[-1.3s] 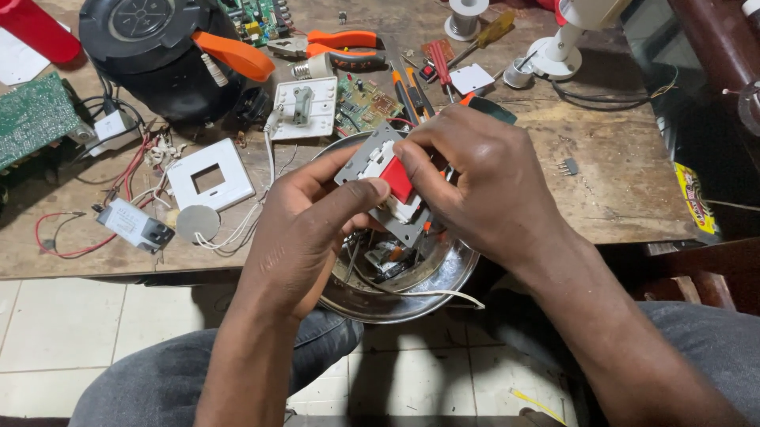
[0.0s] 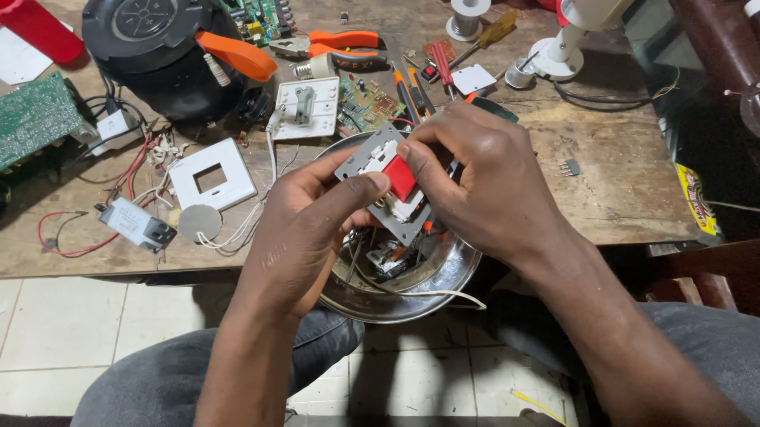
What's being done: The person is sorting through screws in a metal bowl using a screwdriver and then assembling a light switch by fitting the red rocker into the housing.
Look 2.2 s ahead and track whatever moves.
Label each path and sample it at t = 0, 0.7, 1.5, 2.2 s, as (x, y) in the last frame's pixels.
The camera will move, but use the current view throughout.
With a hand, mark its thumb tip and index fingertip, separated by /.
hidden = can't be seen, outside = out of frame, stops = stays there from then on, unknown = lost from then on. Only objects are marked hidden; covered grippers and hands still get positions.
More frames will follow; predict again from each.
grey light switch with red rocker: (392, 184) (394, 184) (390, 181) (328, 167)
left hand: (385, 180)/(398, 147) (386, 180)/(396, 149) (378, 174)/(395, 150) (313, 137)/(338, 135)
right hand: (408, 145)/(410, 152) (407, 146)/(412, 155) (409, 139)/(415, 151) (448, 198)/(421, 198)

